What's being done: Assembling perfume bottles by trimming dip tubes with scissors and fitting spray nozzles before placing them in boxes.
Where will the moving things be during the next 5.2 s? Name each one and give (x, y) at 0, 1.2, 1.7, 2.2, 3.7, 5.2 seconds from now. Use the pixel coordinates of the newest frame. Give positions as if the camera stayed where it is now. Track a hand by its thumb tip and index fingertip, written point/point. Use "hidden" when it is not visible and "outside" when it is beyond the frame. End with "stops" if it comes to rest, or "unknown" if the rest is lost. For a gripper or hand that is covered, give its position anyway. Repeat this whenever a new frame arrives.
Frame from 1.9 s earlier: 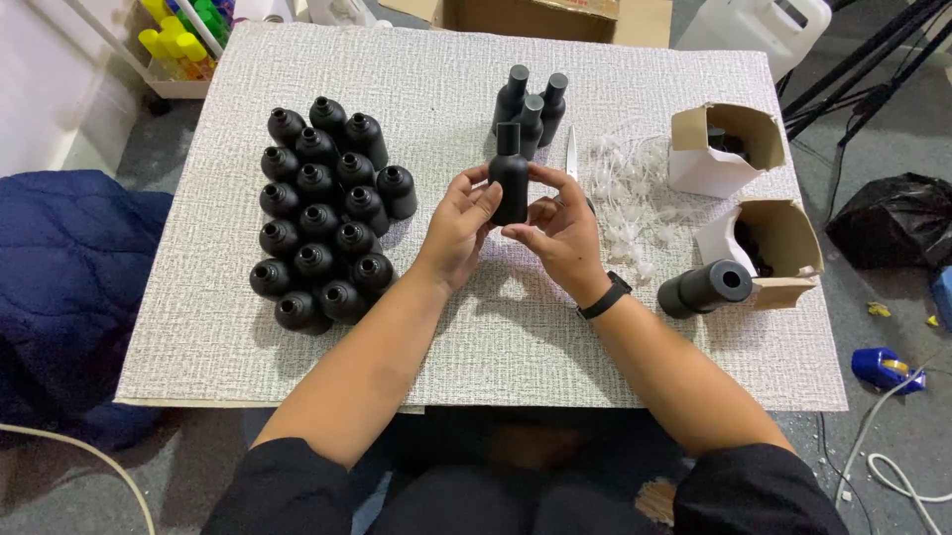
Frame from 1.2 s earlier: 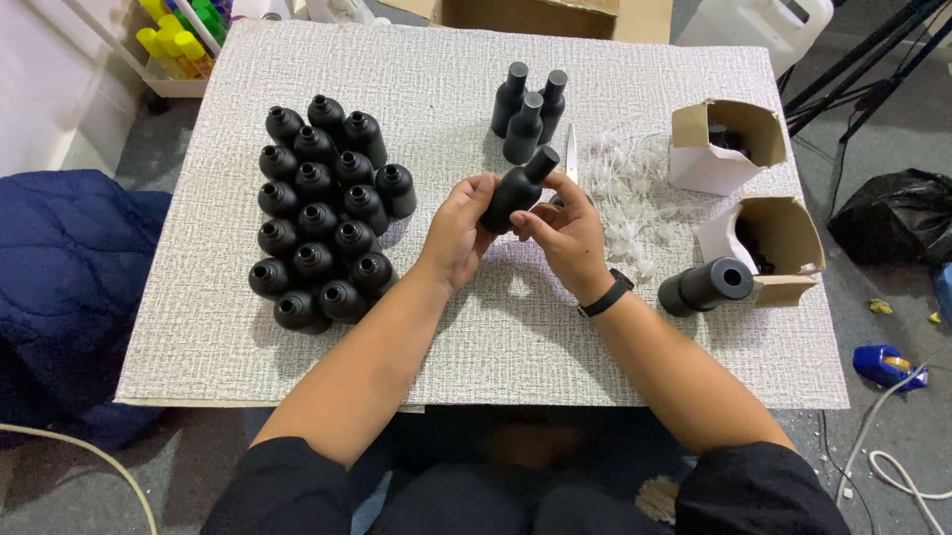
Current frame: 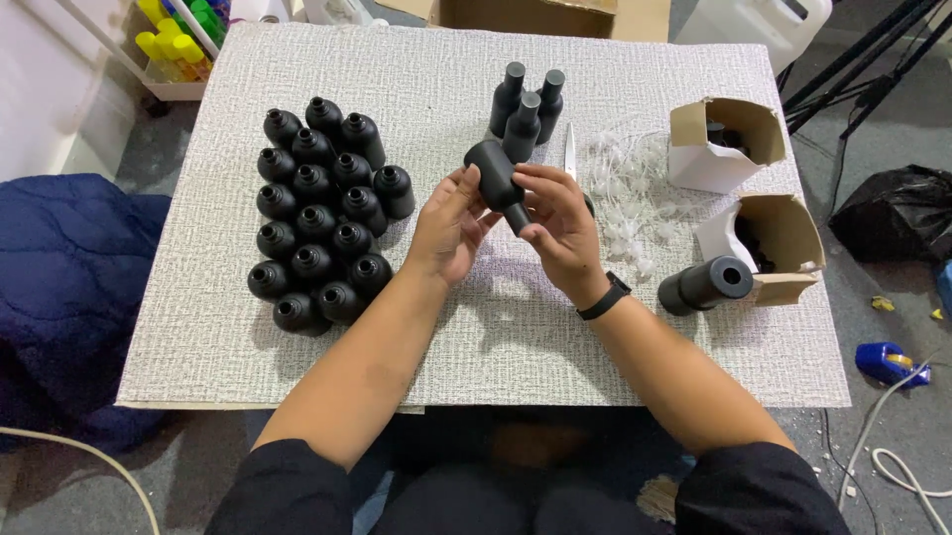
black capped bottle: (497, 181) (503, 191) (520, 228) (489, 264) (555, 138) (553, 145)
left hand: (475, 164)/(478, 171) (465, 170)/(494, 160) (538, 250)/(512, 236) (507, 312)/(468, 249) (503, 172)/(490, 157) (525, 127)/(478, 121)
right hand: (529, 230)/(519, 176) (505, 220)/(521, 183) (543, 202)/(534, 194) (491, 271)/(483, 222) (624, 41)/(532, 60) (584, 77)/(560, 80)

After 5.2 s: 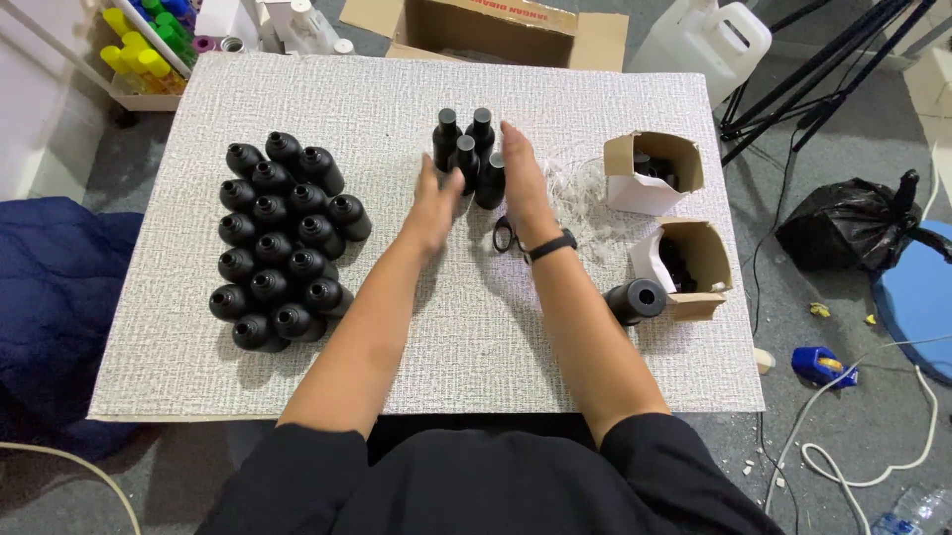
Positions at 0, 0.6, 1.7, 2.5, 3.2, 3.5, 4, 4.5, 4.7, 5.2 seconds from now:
left hand: (462, 167)/(426, 154) (460, 285)/(446, 245) (446, 311)/(424, 262) (400, 338)/(414, 331) (496, 331)/(464, 282) (552, 342)/(544, 295) (483, 334)/(458, 282) (498, 324)/(468, 269) (550, 338)/(555, 293) (540, 342)/(515, 283)
right hand: (513, 125)/(501, 119) (513, 188)/(527, 137) (466, 348)/(489, 298) (394, 347)/(384, 318) (550, 315)/(551, 291) (608, 261)/(614, 241) (573, 293)/(604, 289) (579, 285)/(603, 288) (587, 283)/(620, 288) (610, 278)/(631, 281)

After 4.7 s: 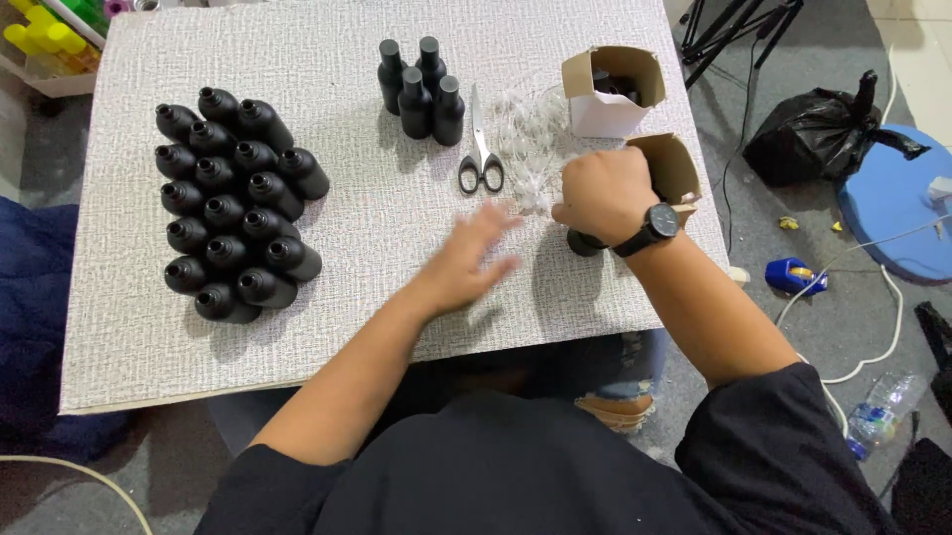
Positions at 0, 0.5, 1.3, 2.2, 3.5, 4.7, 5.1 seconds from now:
black-handled scissors: (479, 149) (479, 149) (479, 149) (479, 149) (480, 142) (408, 254) (405, 218)
white spray pump with dip tube: hidden hidden (579, 173) (386, 228) (385, 232) (394, 239) (423, 217)
left hand: (524, 261)/(525, 219) (516, 270)/(485, 216) (564, 277)/(547, 242) (376, 195)/(396, 198) (373, 215)/(394, 216) (409, 233)/(379, 234) (411, 189)/(379, 192)
right hand: (557, 209)/(590, 209) (578, 196)/(599, 198) (584, 186)/(603, 180) (469, 362)/(450, 281) (480, 180)/(490, 183) (508, 252)/(511, 238) (448, 236)/(436, 236)

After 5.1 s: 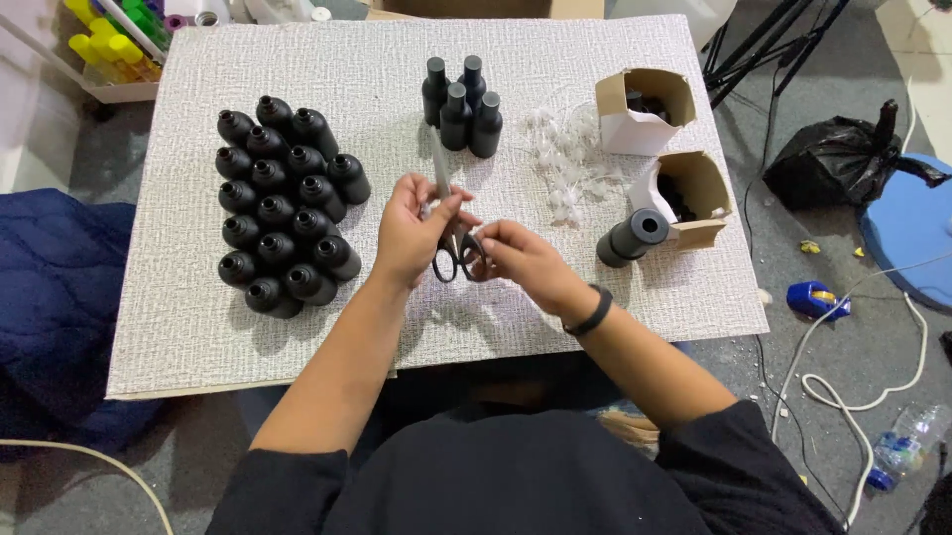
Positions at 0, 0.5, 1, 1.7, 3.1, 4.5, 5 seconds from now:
black-handled scissors: (449, 223) (459, 194) (496, 162) (510, 163) (488, 167) stops
white spray pump with dip tube: (464, 223) (458, 207) (458, 208) (470, 201) (456, 189) (440, 168) (433, 159)
left hand: (455, 196)/(425, 198) (465, 181)/(440, 183) (443, 164)/(452, 205) (454, 177)/(462, 185) (438, 170)/(439, 164) (443, 168)/(436, 161) (427, 159)/(434, 150)
right hand: (486, 242)/(474, 242) (444, 247)/(444, 234) (469, 209)/(474, 189) (474, 193)/(483, 186) (467, 211)/(476, 198) (471, 212)/(458, 199) (476, 207)/(460, 196)

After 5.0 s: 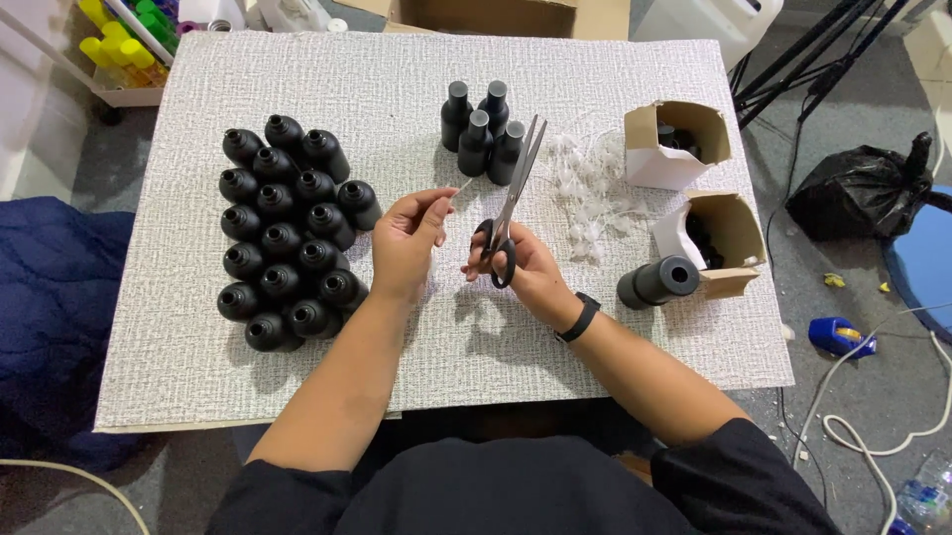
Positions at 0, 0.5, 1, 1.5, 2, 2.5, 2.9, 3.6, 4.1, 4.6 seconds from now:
black-handled scissors: (507, 215) (513, 213) (526, 197) (480, 230) stops
white spray pump with dip tube: (451, 199) (424, 270) (428, 273) (441, 279) (444, 287) (447, 290) (447, 294) (448, 297) (442, 293) (450, 292)
left hand: (444, 199)/(452, 189) (431, 192)/(440, 196) (440, 198)/(447, 201) (454, 207)/(454, 197) (461, 211)/(458, 196) (464, 215)/(460, 196) (464, 217)/(461, 201) (468, 220)/(464, 211) (470, 216)/(463, 209) (479, 216)/(473, 207)
right hand: (495, 253)/(476, 237) (504, 252)/(477, 235) (534, 229)/(481, 220) (467, 264)/(466, 264) (464, 268)/(469, 265) (462, 265)/(473, 264) (461, 266)/(472, 265) (459, 264)/(469, 264) (461, 265)/(470, 264) (466, 261)/(473, 266)

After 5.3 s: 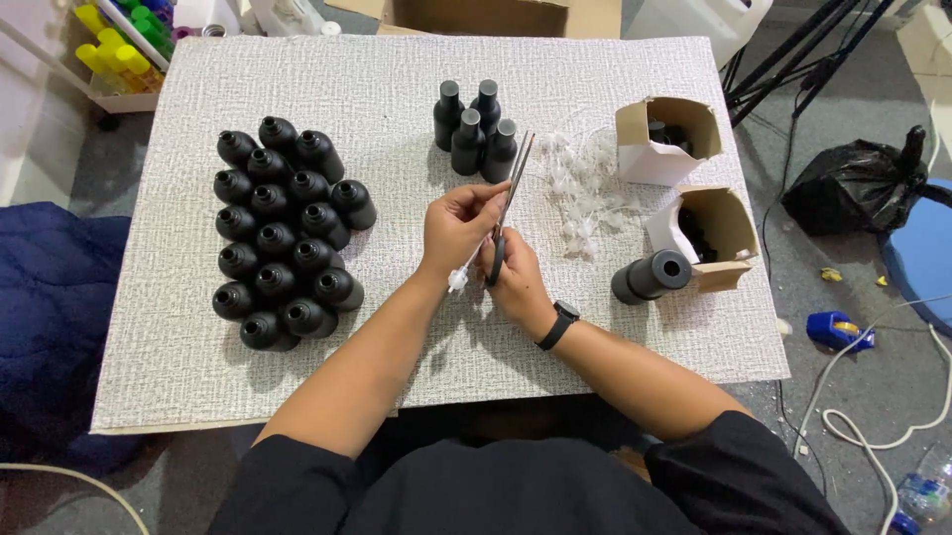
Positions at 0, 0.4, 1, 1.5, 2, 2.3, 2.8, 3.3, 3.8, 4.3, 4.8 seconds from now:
black-handled scissors: (504, 217) (513, 213) (515, 211) (518, 211) (526, 193) (524, 187) (532, 194) (516, 198) (525, 195) stops
white spray pump with dip tube: (467, 263) (481, 250) (487, 245) (489, 248) (445, 239) (428, 240) (423, 239) (424, 240) (446, 252) (453, 250) (465, 248)
left hand: (504, 198)/(504, 183) (516, 193)/(516, 178) (522, 190)/(521, 176) (523, 191)/(524, 177) (480, 170)/(483, 162) (459, 169)/(462, 165) (450, 168)/(453, 167) (449, 168)/(450, 177) (461, 177)/(462, 175) (450, 187)/(449, 184) (455, 184)/(447, 183)
right hand: (484, 237)/(481, 255) (495, 228)/(486, 250) (498, 222)/(489, 251) (498, 221)/(490, 254) (512, 206)/(502, 230) (511, 197)/(504, 224) (523, 203)/(510, 215) (520, 219)/(533, 224) (522, 222)/(532, 224) (454, 274)/(449, 245) (462, 266)/(459, 242)

